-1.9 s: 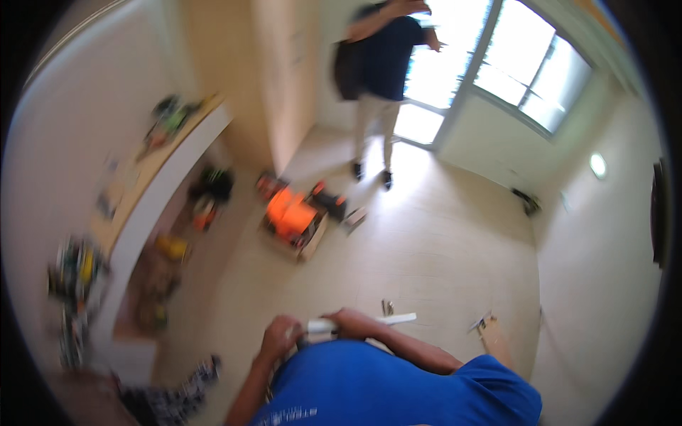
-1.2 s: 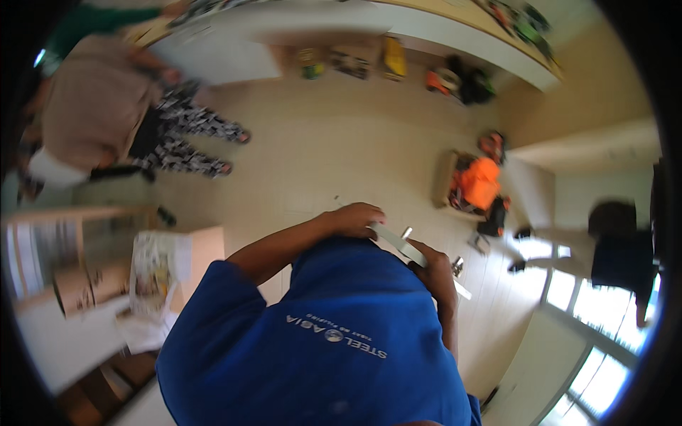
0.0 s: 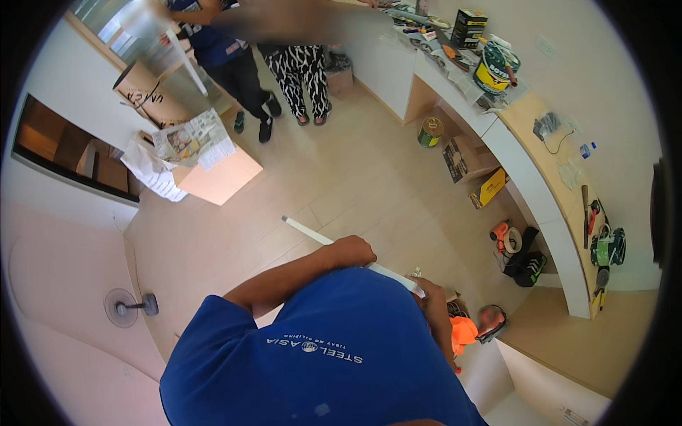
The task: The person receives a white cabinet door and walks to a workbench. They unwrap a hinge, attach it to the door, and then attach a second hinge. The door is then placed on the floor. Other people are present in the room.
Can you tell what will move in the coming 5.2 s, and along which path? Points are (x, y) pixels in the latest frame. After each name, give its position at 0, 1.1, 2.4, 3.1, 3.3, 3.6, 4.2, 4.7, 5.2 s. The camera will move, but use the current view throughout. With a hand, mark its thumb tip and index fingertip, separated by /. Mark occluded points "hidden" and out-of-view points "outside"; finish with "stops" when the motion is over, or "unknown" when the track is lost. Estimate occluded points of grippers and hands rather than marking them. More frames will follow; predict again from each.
white cabinet door: (357, 258) (353, 233) (308, 104) (318, 82) (331, 84) (357, 83) (394, 127) (395, 119) (384, 123)
left hand: (364, 264)/(365, 260) (363, 247)/(364, 242) (294, 114)/(293, 112) (301, 80)/(308, 79) (315, 82)/(324, 80) (343, 77)/(358, 76) (394, 37)/(399, 31) (401, 36)/(401, 33) (472, 72)/(478, 71)
right hand: (409, 294)/(408, 276) (411, 274)/(411, 254) (322, 101)/(316, 94) (331, 89)/(327, 80) (331, 88)/(334, 82) (349, 93)/(359, 90) (381, 138)/(391, 138) (384, 133)/(393, 132) (369, 135)/(379, 133)

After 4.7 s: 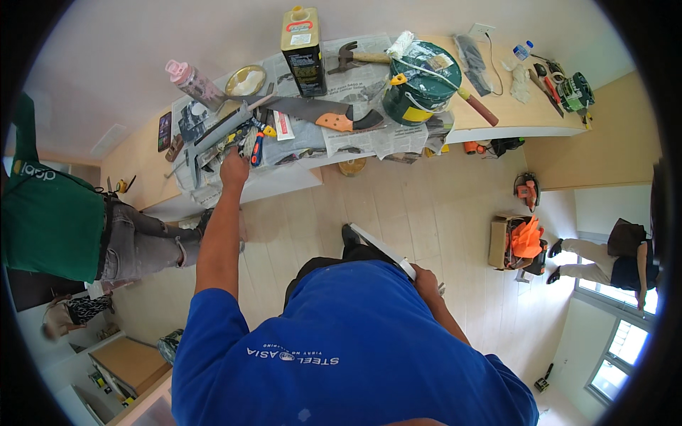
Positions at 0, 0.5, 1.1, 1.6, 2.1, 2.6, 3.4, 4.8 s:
white cabinet door: (386, 249) (387, 267) (393, 279) (365, 241) (290, 277) (189, 320) (145, 327) (89, 318)
white-handled putty knife: hidden hidden (328, 79) (261, 246) (286, 373) (276, 362) (239, 376) (110, 321)
left hand: (245, 156)/(237, 152) (362, 96)/(362, 83) (337, 77)/(328, 77) (241, 219)/(243, 214) (266, 368)/(263, 360) (256, 361)/(261, 353) (224, 374)/(229, 370) (100, 317)/(105, 317)
right hand: (408, 279)/(407, 265) (406, 297)/(402, 282) (400, 306)/(403, 297) (396, 264)/(397, 255) (301, 274)/(294, 256) (178, 314)/(176, 302) (133, 323)/(131, 315) (84, 313)/(83, 308)

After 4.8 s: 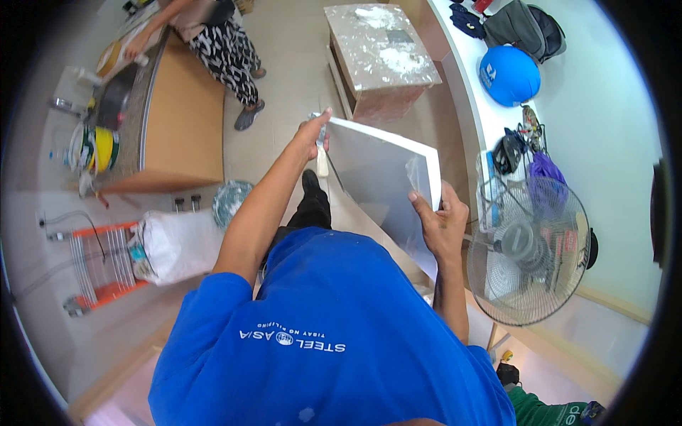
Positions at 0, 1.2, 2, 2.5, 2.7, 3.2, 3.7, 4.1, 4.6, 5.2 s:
white cabinet door: (384, 186) outside outside outside outside outside outside outside outside outside
white-handled putty knife: (321, 147) (290, 17) outside outside outside outside outside outside outside outside
left hand: (331, 109)/(327, 121) (300, 9)/(304, 12) outside outside outside outside outside outside outside outside
right hand: (413, 194)/(423, 182) outside outside outside outside outside outside outside stops

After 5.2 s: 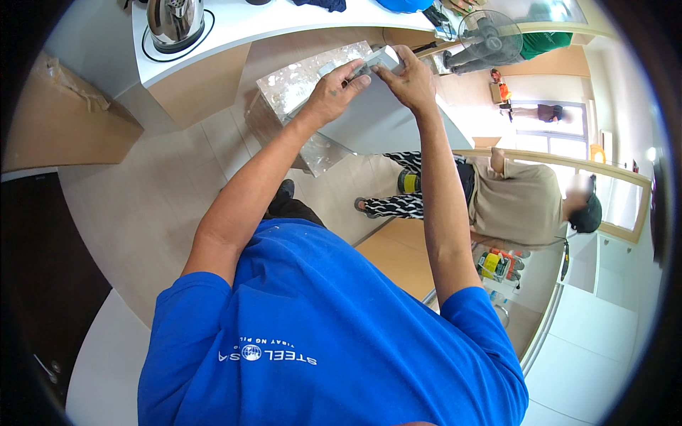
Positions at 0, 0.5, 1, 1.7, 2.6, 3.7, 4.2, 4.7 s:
white cabinet door: (382, 119) (383, 119) (387, 127) (393, 130) (411, 120) (406, 128) (410, 128) (413, 119)
white-handled putty knife: (354, 75) (354, 71) (339, 95) (327, 98) (326, 94) (312, 100) (317, 93) (319, 89)
left hand: (371, 80)/(360, 60) (359, 69)/(359, 71) (360, 66)/(363, 73) (352, 67)/(353, 73) (361, 70)/(359, 76) (361, 91)/(350, 101) (359, 84)/(351, 94) (362, 76)/(353, 84)
right hand: (374, 68)/(389, 51) (372, 69)/(388, 54) (367, 76)/(381, 58) (376, 78)/(376, 61) (364, 82)/(370, 73) (349, 110)/(373, 106) (350, 100)/(371, 98) (354, 88)/(375, 89)

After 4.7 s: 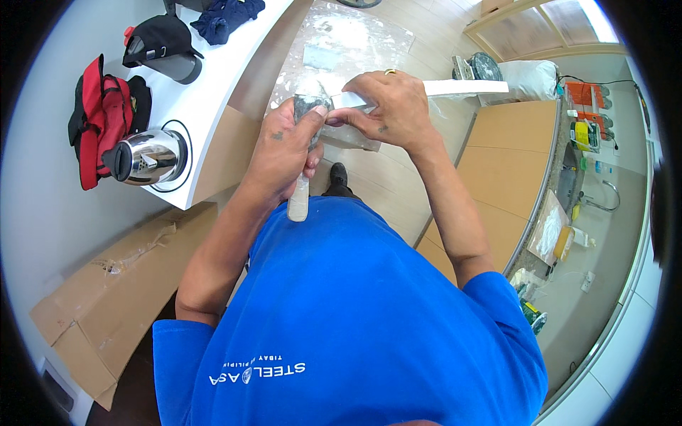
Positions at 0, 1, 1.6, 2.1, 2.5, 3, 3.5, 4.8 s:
white cabinet door: (413, 96) (409, 91) (420, 92) (421, 91) (424, 95) (417, 86) (411, 82) (414, 74)
white-handled putty knife: (304, 155) (291, 138) (288, 123) (287, 125) (287, 131) (291, 136) (289, 133) (289, 121)
left hand: (327, 106)/(328, 115) (328, 96)/(325, 104) (329, 100)/(321, 108) (330, 99)/(319, 109) (334, 105)/(320, 115) (328, 96)/(319, 107) (325, 91)/(319, 102) (310, 72)/(309, 80)
right hand: (332, 117)/(354, 92) (335, 111)/(354, 89) (333, 116)/(353, 94) (331, 115)/(351, 93) (330, 120)/(353, 97) (327, 110)/(346, 84) (320, 104)/(350, 83) (323, 77)/(332, 59)

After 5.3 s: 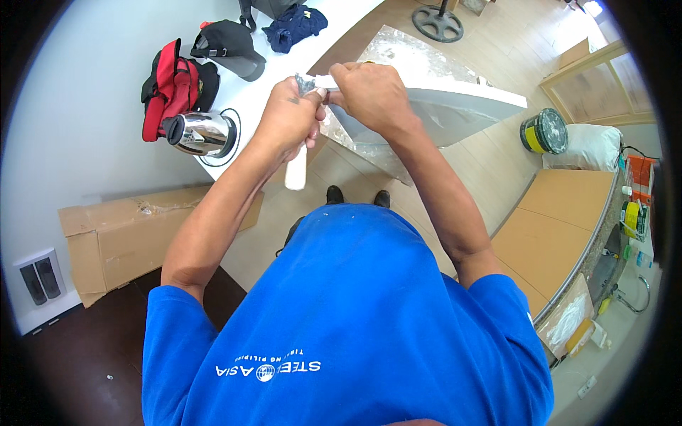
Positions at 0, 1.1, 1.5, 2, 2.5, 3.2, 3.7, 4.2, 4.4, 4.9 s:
white cabinet door: (421, 112) (427, 117) (427, 109) (389, 114) (380, 107) (397, 118) (422, 148) (410, 196) (409, 208) (413, 223)
white-handled putty knife: (300, 132) (303, 137) (312, 138) (305, 126) (326, 102) (327, 119) (327, 156) (337, 202) (340, 213) (346, 222)
left hand: (324, 93)/(321, 97) (321, 94)/(319, 105) (328, 95)/(328, 99) (306, 98)/(314, 96) (325, 113)/(324, 96) (330, 125)/(337, 119) (333, 172)/(324, 148) (341, 217)/(331, 188) (341, 226)/(332, 200) (345, 240)/(338, 216)
right hand: (331, 96)/(345, 83) (329, 103)/(346, 88) (337, 97)/(339, 77) (331, 84)/(327, 63) (345, 67)/(344, 62) (337, 96)/(342, 86) (333, 139)/(337, 124) (347, 189)/(345, 171) (350, 200)/(349, 182) (356, 215)/(352, 200)

